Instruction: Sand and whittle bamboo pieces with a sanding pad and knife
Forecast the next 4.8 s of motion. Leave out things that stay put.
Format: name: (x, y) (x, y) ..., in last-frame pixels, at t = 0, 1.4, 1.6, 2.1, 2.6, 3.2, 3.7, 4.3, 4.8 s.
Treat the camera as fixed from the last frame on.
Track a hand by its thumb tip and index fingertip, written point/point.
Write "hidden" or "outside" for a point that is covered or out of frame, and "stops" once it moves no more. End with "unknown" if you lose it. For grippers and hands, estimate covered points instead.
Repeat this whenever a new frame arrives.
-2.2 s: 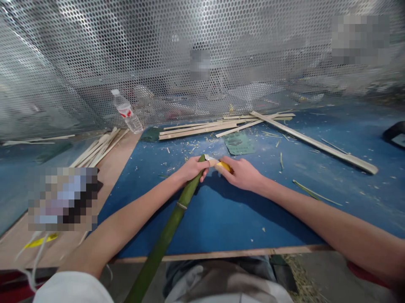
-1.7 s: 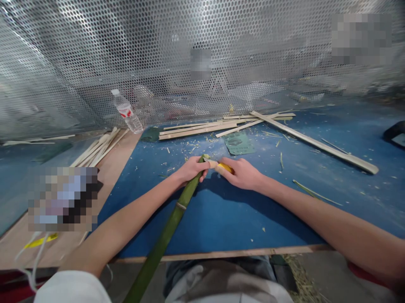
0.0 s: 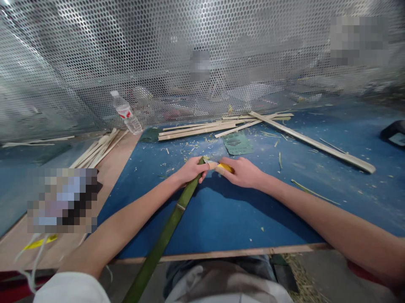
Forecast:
left hand: (216, 166)/(208, 169) (215, 164)/(208, 168) (215, 163)/(208, 168) (215, 165)/(208, 168) (216, 165)/(207, 170) (216, 164)/(206, 169) (216, 161)/(205, 170) (217, 163)/(203, 172) (216, 168)/(200, 173)

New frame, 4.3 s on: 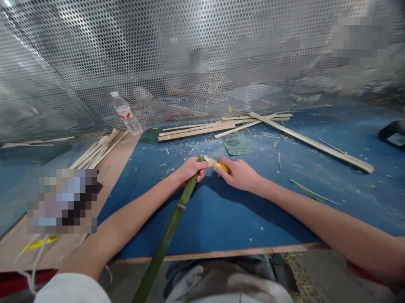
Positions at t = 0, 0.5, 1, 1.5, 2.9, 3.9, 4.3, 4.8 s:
yellow utility knife: (223, 167) (225, 167) (225, 167) (224, 164) (228, 157) (225, 164) (228, 157) (225, 164)
left hand: (217, 163)/(203, 172) (216, 168)/(200, 174) (216, 166)/(201, 173) (213, 165)/(203, 171) (212, 159)/(217, 163) (221, 166)/(207, 174) (209, 149)/(215, 166) (222, 163)/(205, 173)
right hand: (216, 168)/(219, 169) (217, 170)/(219, 171) (217, 169)/(221, 169) (218, 164)/(223, 168) (222, 159)/(227, 161) (218, 166)/(220, 162) (222, 160)/(224, 158) (218, 166)/(220, 163)

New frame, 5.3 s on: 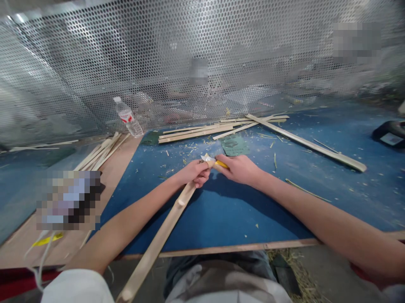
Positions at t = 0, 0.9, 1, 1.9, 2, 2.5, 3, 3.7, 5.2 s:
wide green split bamboo piece: (169, 223) (169, 223) (169, 224) (176, 190) (178, 175) (156, 151) (159, 155) stops
yellow utility knife: (221, 164) (222, 165) (222, 165) (227, 154) (227, 153) (236, 143) (232, 149) (233, 151) (237, 143)
left hand: (217, 162)/(203, 173) (217, 163)/(204, 172) (217, 162)/(204, 172) (233, 100)/(234, 116) (266, 42)/(260, 82) (224, 141)/(221, 143) (219, 144)/(215, 147) (226, 154)/(213, 150) (230, 141)/(212, 145)
right hand: (215, 166)/(217, 163) (215, 166)/(218, 164) (215, 167)/(218, 164) (223, 154)/(226, 155) (223, 154)/(226, 155) (232, 144)/(232, 143) (226, 153)/(224, 142) (228, 154)/(226, 142) (229, 145)/(233, 147)

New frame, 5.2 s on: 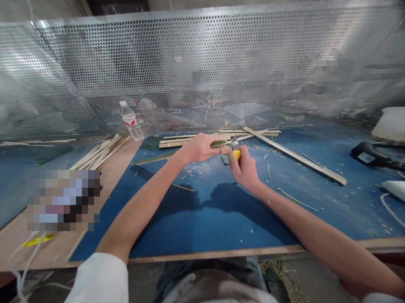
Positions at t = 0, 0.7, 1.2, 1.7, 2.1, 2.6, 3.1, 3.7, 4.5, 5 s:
yellow utility knife: (236, 152) (235, 159) (231, 158) (236, 158) (233, 160) (237, 153) (236, 161) (235, 160) (238, 157) (237, 164)
left hand: (229, 150)/(213, 152) (229, 161)/(215, 159) (230, 154)/(216, 154) (228, 161)/(216, 160) (228, 160)/(214, 158) (228, 153)/(214, 157) (231, 165)/(215, 160) (229, 161)/(215, 159) (231, 163)/(213, 155) (231, 168)/(215, 161)
right hand: (229, 153)/(232, 155) (226, 161)/(233, 162) (224, 157)/(231, 162) (229, 161)/(235, 160) (226, 161)/(230, 160) (229, 154)/(235, 159) (226, 163)/(234, 164) (227, 161)/(236, 164) (229, 158)/(238, 163) (227, 166)/(237, 167)

